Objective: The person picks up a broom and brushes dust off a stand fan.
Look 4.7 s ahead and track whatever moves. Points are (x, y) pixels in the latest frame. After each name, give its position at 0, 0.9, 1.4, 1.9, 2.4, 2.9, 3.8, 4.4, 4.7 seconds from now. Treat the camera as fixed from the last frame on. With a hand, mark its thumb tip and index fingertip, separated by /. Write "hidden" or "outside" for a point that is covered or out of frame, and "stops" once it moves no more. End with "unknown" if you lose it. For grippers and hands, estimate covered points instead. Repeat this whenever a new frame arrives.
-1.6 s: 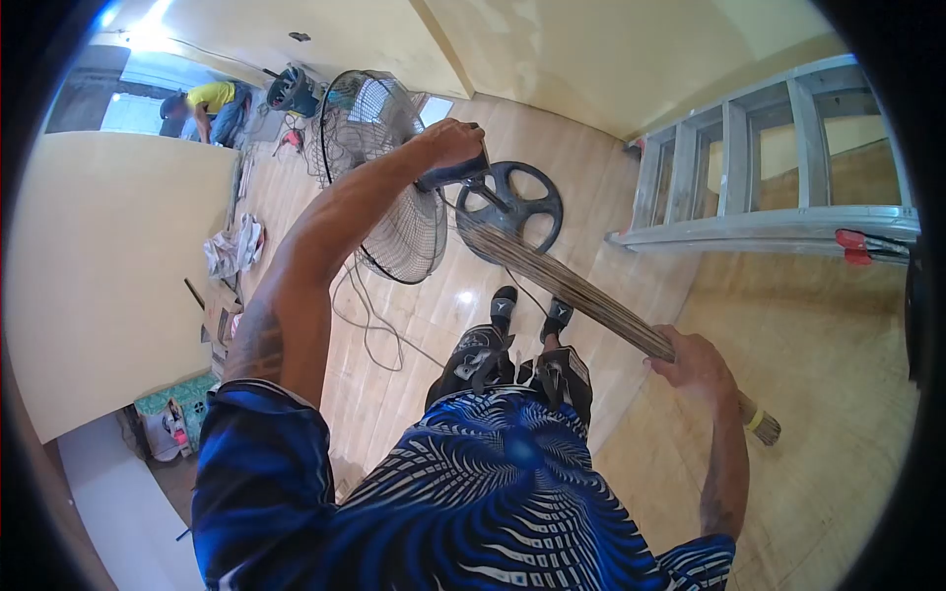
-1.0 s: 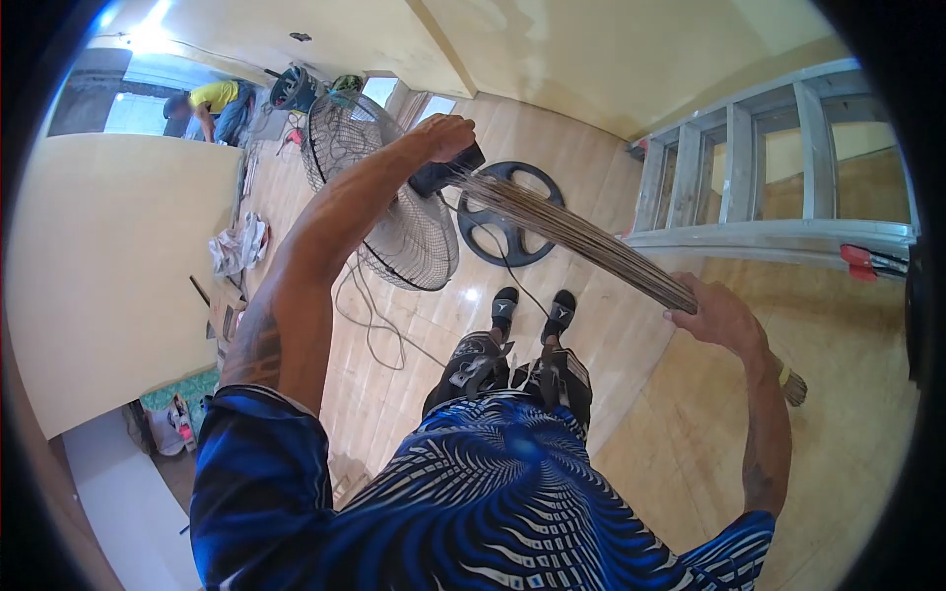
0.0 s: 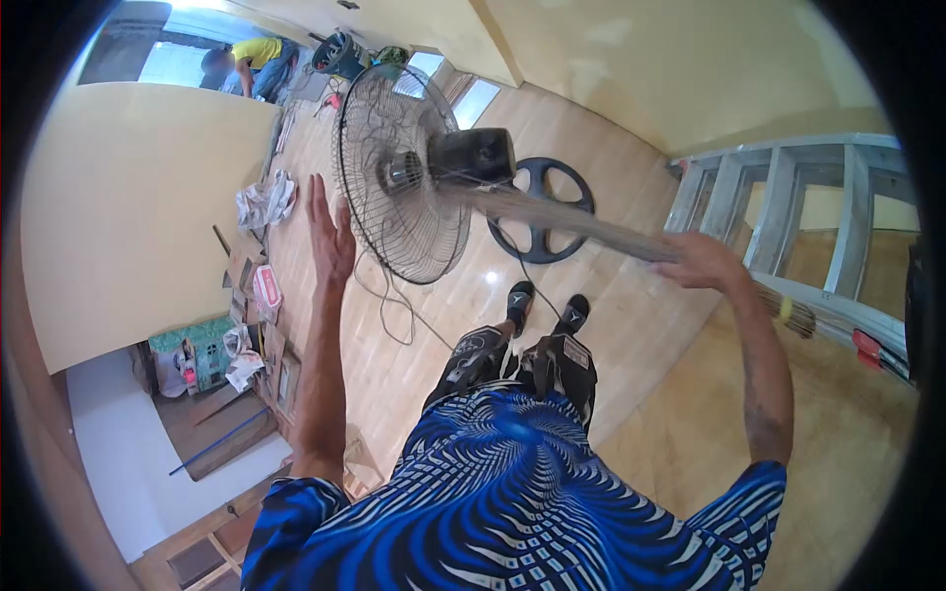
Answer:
brown stick broom: (628, 241) (662, 200) (666, 171) (636, 178) (666, 186) (651, 187) (654, 190) (657, 200) (693, 171)
black stand fan: (451, 171) (454, 166) (456, 165) (463, 166) stops
left hand: (344, 201)/(319, 176) (398, 210)/(348, 189) (401, 209)/(351, 187) (401, 207)/(352, 185) (402, 207)/(352, 185) (403, 206)/(354, 183) (401, 207)/(351, 184) stops
right hand: (668, 279)/(665, 251) (688, 230)/(683, 200) (698, 195)/(690, 169) (665, 193)/(655, 168) (677, 202)/(668, 179) (671, 211)/(667, 190) (674, 217)/(670, 199) (665, 226)/(661, 207) (731, 197)/(720, 158)

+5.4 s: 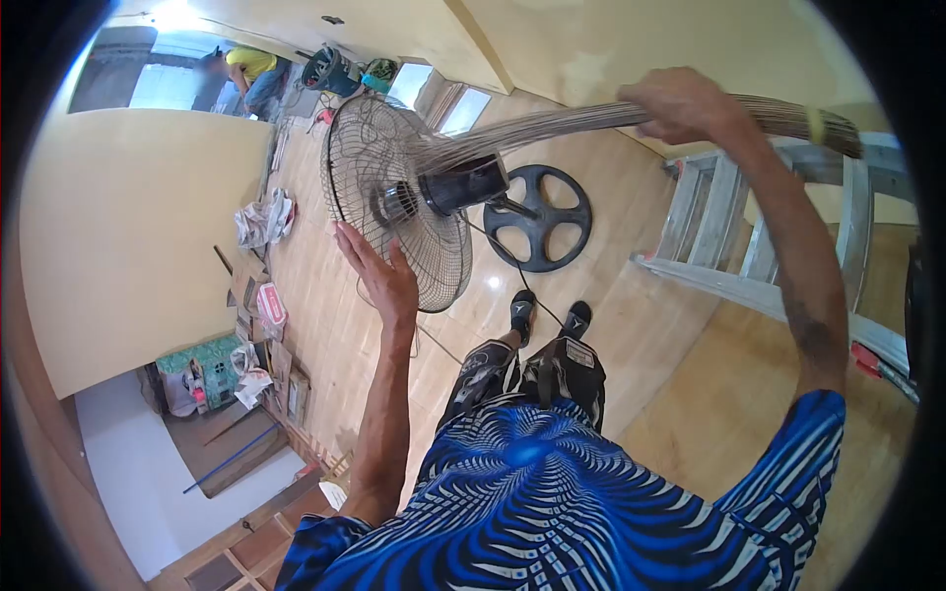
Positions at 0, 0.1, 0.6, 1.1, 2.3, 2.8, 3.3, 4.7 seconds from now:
brown stick broom: (628, 114) (617, 105) (635, 75) (630, 85) (609, 87) (598, 82) (596, 95) (614, 189)
right hand: (651, 128)/(636, 98) (647, 125)/(633, 94) (654, 112)/(641, 78) (644, 103)/(636, 81) (626, 94)/(622, 80) (616, 98)/(619, 86) (613, 114)/(614, 97) (650, 199)/(636, 164)

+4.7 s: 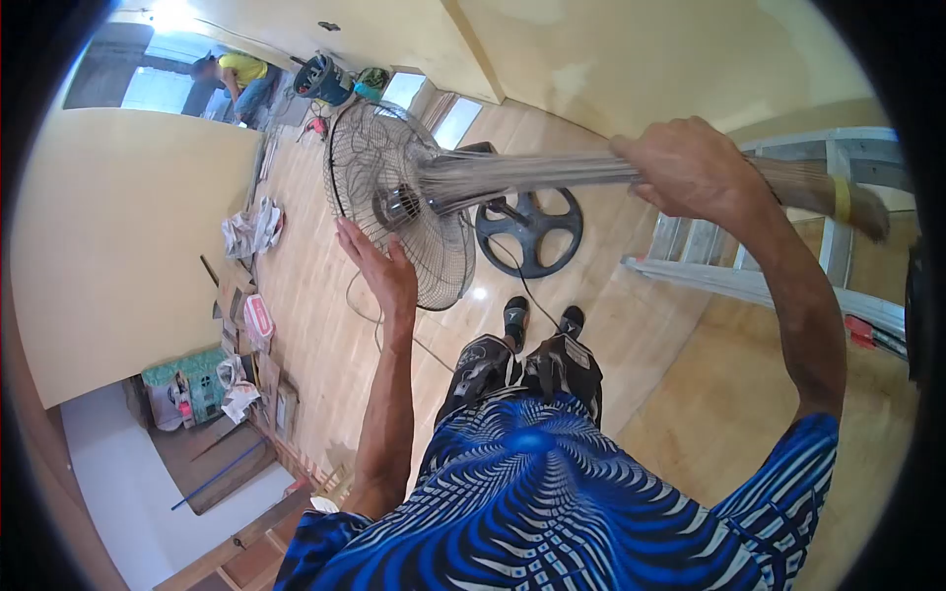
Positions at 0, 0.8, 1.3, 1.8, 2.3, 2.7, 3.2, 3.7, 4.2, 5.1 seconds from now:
brown stick broom: (628, 168) (727, 192) (657, 322) (628, 373) (501, 402) (377, 357) (374, 338) (333, 327) (308, 298) (293, 284)
left hand: (394, 239)/(346, 218) (460, 244)/(449, 219) (488, 200)/(462, 164) (539, 295)/(538, 263) (390, 376)/(395, 365) (320, 359)/(326, 351) (284, 299)/(289, 295) (258, 236)/(264, 234) (234, 231)/(238, 231) (234, 237)/(240, 237)
right hand: (662, 177)/(649, 145) (756, 291)/(772, 248) (657, 396)/(674, 377) (629, 423)/(641, 419) (519, 465)/(538, 460) (373, 408)/(396, 398) (354, 380)/(370, 385) (317, 333)/(321, 341) (312, 292)/(312, 290) (290, 280)/(294, 278)

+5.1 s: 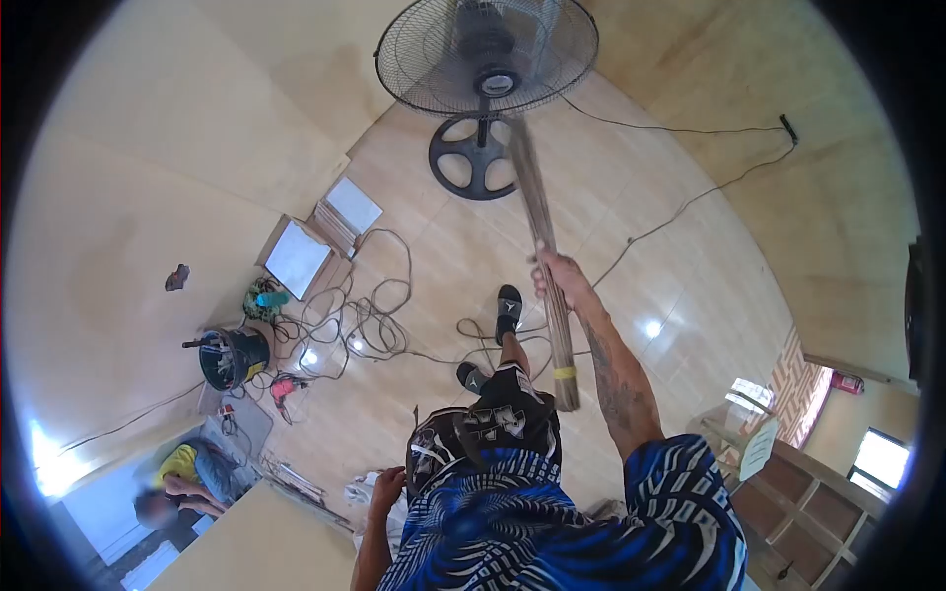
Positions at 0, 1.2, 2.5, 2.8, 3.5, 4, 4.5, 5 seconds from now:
brown stick broom: (545, 259) (566, 250) (552, 278) (481, 259) (498, 267) (390, 273) (255, 169) (263, 178)
left hand: (400, 474)/(402, 468) (406, 469)/(409, 464) (408, 492)/(409, 485) (388, 476)/(393, 472) (297, 407)/(304, 405) (255, 358)/(264, 356) (241, 396)/(248, 397) (230, 353)/(239, 352)
right hand: (541, 252)/(532, 272) (560, 270)/(574, 274) (533, 309)/(546, 317) (476, 284)/(498, 288) (469, 322)/(479, 334) (378, 309)/(405, 317) (250, 158)/(256, 177) (259, 188)/(263, 210)

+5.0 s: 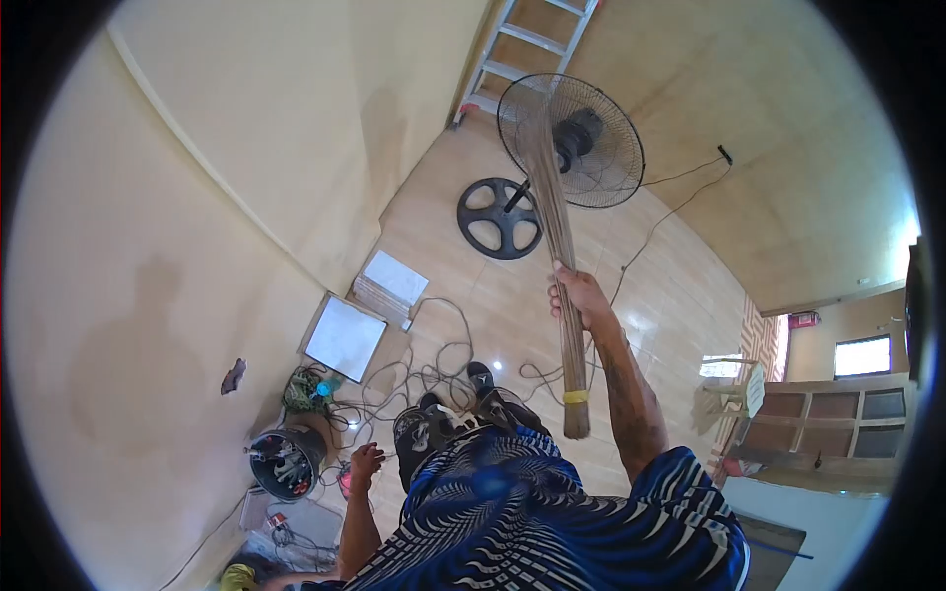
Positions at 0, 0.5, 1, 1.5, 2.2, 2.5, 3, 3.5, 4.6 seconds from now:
brown stick broom: (562, 251) (581, 300) (581, 305) (582, 313) (578, 308) (607, 305) (619, 312) (669, 259) (514, 565)
left hand: (373, 447)/(376, 444) (380, 453)/(383, 450) (378, 454)/(382, 451) (379, 456)/(382, 453) (407, 447)/(409, 443) (416, 404)/(418, 402) (371, 421)/(378, 420) (380, 421)/(385, 422) (579, 445)/(574, 446)
right hand: (559, 259)/(556, 278) (574, 261)/(570, 282) (577, 273)/(569, 288) (577, 283)/(571, 296) (583, 318)/(586, 332) (603, 305)/(603, 322) (615, 304)/(611, 320) (659, 267)/(648, 289) (505, 561)/(496, 564)

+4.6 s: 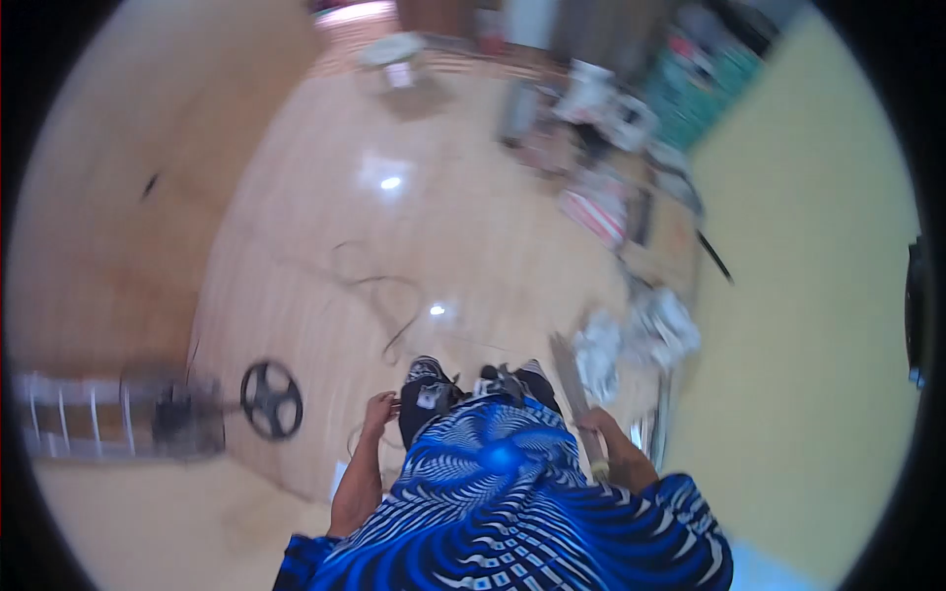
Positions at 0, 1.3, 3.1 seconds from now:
brown stick broom: (578, 406) (751, 304) hidden
left hand: (393, 398)/(399, 396) (541, 227)/(538, 231) outside
right hand: (567, 426)/(575, 427) (751, 329)/(762, 330) outside

